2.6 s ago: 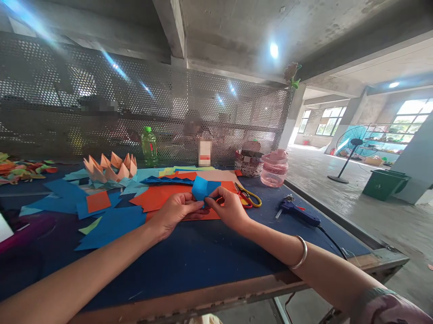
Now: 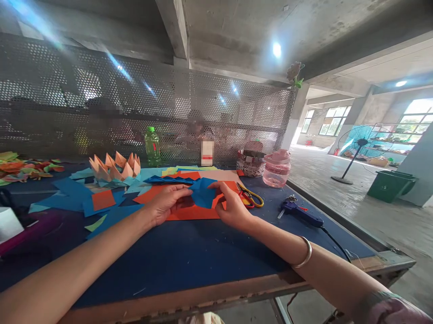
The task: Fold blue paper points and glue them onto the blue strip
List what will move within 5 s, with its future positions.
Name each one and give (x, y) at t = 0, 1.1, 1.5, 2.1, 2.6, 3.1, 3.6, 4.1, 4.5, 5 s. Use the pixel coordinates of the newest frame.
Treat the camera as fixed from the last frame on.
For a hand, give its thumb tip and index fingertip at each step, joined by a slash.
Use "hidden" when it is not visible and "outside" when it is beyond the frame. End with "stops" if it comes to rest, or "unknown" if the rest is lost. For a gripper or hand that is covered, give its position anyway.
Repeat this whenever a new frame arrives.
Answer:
left hand: (197, 191)/(194, 192) (208, 204)/(206, 191) (209, 204)/(209, 195) (206, 201)/(205, 193) (207, 199)/(206, 192) (204, 196)/(203, 190) (206, 196)/(203, 190) (204, 195)/(202, 190) (206, 197)/(204, 191) (207, 199)/(206, 201)
right hand: (220, 205)/(209, 188) (206, 201)/(210, 203) (208, 201)/(213, 202) (208, 199)/(211, 201) (210, 200)/(213, 202) (209, 198)/(216, 186) (207, 197)/(214, 204) (211, 196)/(213, 204) (207, 199)/(211, 206) (207, 199)/(206, 200)

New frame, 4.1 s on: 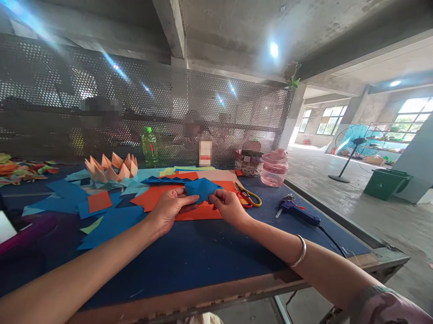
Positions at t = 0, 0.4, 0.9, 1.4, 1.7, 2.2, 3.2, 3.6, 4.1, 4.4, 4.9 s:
left hand: (202, 196)/(200, 190) (204, 197)/(202, 191) (205, 199)/(204, 201) (208, 201)/(201, 205) (205, 200)/(197, 204) (199, 192)/(197, 192) (198, 195)/(197, 191) (201, 197)/(200, 193) (203, 199)/(203, 194) (204, 200)/(204, 194) (205, 201)/(203, 198)
right hand: (209, 197)/(212, 205) (205, 199)/(209, 206) (205, 200)/(204, 200) (205, 200)/(205, 205) (206, 199)/(207, 205) (203, 207)/(203, 202) (210, 200)/(198, 198) (205, 204)/(205, 204) (206, 199)/(212, 200) (205, 200)/(212, 202) (205, 201)/(212, 204)

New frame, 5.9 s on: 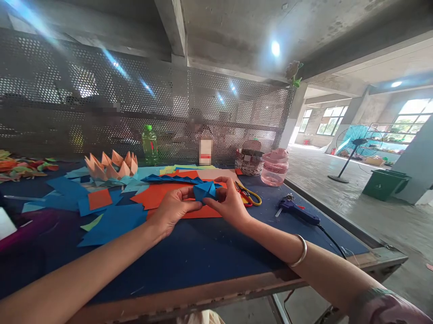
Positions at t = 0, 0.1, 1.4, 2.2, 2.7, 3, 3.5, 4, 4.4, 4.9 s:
left hand: (207, 204)/(205, 194) (206, 204)/(205, 193) (205, 202)/(200, 207) (202, 196)/(200, 199) (203, 195)/(201, 198) (202, 195)/(200, 198) (204, 199)/(202, 202) (206, 201)/(205, 206) stops
right hand: (205, 200)/(214, 184) (205, 200)/(214, 184) (207, 204)/(210, 187) (211, 197)/(211, 184) (207, 201)/(211, 181) (208, 200)/(203, 195) (207, 202)/(208, 205) (207, 201)/(211, 205) (208, 201)/(212, 205) (204, 202)/(214, 183)

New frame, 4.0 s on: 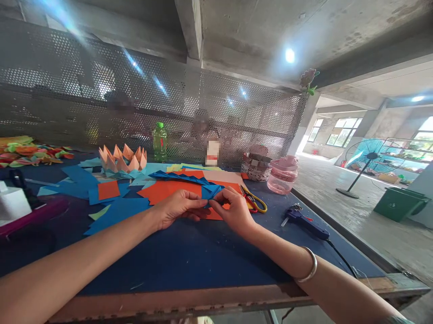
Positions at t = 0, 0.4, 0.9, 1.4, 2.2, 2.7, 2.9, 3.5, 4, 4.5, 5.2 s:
left hand: (212, 202)/(209, 207) (212, 206)/(210, 210) (212, 203)/(208, 208) (213, 210)/(206, 213) (210, 203)/(203, 208) (208, 195)/(208, 197) (207, 196)/(206, 196) (209, 198)/(208, 202) stops
right hand: (213, 202)/(216, 206) (213, 202)/(217, 207) (210, 202)/(221, 184) (206, 209)/(214, 192) (211, 203)/(214, 192) (210, 204)/(215, 193) (213, 200)/(218, 187) (210, 208)/(209, 204) (213, 201)/(213, 203) (214, 200)/(212, 200) (213, 200)/(206, 200)

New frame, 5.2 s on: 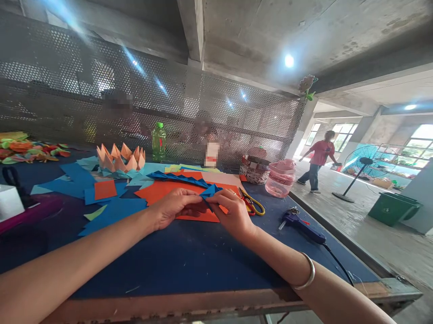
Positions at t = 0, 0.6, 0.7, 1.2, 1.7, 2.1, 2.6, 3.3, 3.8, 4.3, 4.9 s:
right hand: (212, 203)/(205, 202) (212, 204)/(203, 206) (212, 205)/(203, 207) (216, 199)/(216, 187) (208, 200)/(214, 191) (207, 206)/(214, 191) (210, 202)/(215, 191) (210, 205)/(215, 189) (207, 209)/(212, 192) stops

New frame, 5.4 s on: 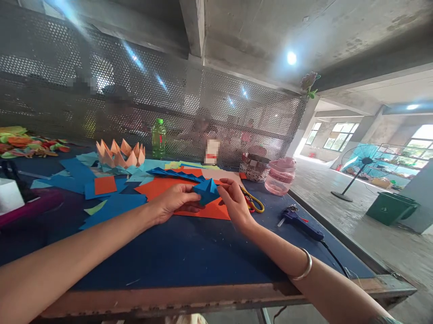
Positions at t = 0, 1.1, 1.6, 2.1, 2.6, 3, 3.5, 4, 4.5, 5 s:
right hand: (220, 188)/(220, 182) (212, 200)/(211, 195) (212, 201)/(211, 202) (211, 201)/(210, 199) (213, 198)/(207, 197) (213, 199)/(205, 197) (212, 200)/(205, 200) (212, 201)/(204, 201) (213, 200)/(206, 201) (212, 191)/(214, 193)

